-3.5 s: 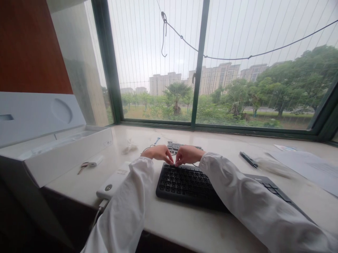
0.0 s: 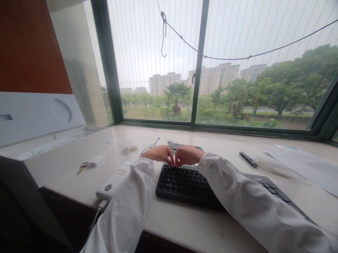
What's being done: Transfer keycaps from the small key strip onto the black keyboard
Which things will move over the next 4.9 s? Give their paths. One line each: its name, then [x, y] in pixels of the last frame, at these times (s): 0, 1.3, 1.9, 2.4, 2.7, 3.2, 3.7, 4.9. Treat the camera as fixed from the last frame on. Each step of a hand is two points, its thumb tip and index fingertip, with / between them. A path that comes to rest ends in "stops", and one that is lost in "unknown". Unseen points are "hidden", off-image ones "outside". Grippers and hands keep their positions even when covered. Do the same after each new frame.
right hand: [177, 167]/[176, 164] [176, 168]/[181, 167] [178, 158]/[183, 158] [176, 141]/[184, 146] [174, 139]/[175, 139] [173, 141]/[173, 140] stops

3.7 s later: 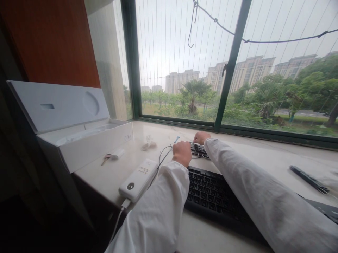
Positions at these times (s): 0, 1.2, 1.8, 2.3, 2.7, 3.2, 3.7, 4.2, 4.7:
small black keycap: hidden [193, 143] [197, 139] [211, 151] [205, 160] [199, 167] [198, 171] stops
left hand: [187, 150]/[187, 150] [187, 150]/[187, 149] [185, 148]/[186, 148] [205, 153]/[202, 153] [210, 165]/[206, 162] [200, 167]/[192, 166] [201, 171]/[191, 169] [199, 171]/[191, 168] [198, 170]/[191, 167]
right hand: [194, 143]/[194, 141] [194, 143]/[193, 141] [198, 139]/[199, 139] [210, 154]/[211, 153] [205, 165]/[207, 164] [203, 168]/[201, 166] [202, 174]/[199, 169] stops

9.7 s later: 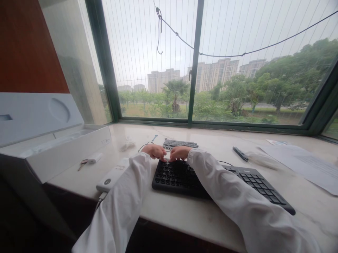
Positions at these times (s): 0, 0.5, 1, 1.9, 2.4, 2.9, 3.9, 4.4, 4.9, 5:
small black keycap: hidden hidden hidden [166, 139] [164, 134] [163, 154] [163, 160] stops
left hand: [167, 165]/[162, 154] [161, 150]/[158, 149] [157, 147]/[157, 146] [157, 145]/[157, 145] [155, 146]/[155, 144] [157, 152]/[155, 149] [163, 161]/[157, 160] unknown
right hand: [169, 163]/[173, 162] [168, 151]/[172, 152] [168, 138]/[169, 137] [166, 139]/[166, 137] [164, 133]/[166, 134] [164, 154]/[165, 155] [162, 159]/[164, 160] stops

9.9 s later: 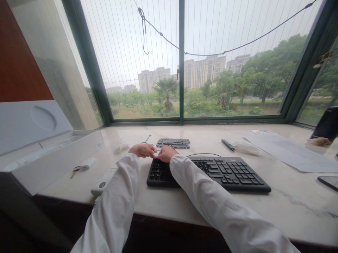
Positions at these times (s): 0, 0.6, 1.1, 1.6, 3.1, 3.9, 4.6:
small black keycap: [156, 158] [155, 159] [156, 158] [156, 158] [160, 152] [157, 158] [157, 158]
right hand: [157, 158]/[159, 157] [156, 159]/[159, 159] [157, 158]/[157, 158] [158, 158]/[158, 158] [160, 152]/[160, 153] [156, 157]/[158, 157] [155, 150]/[158, 153]

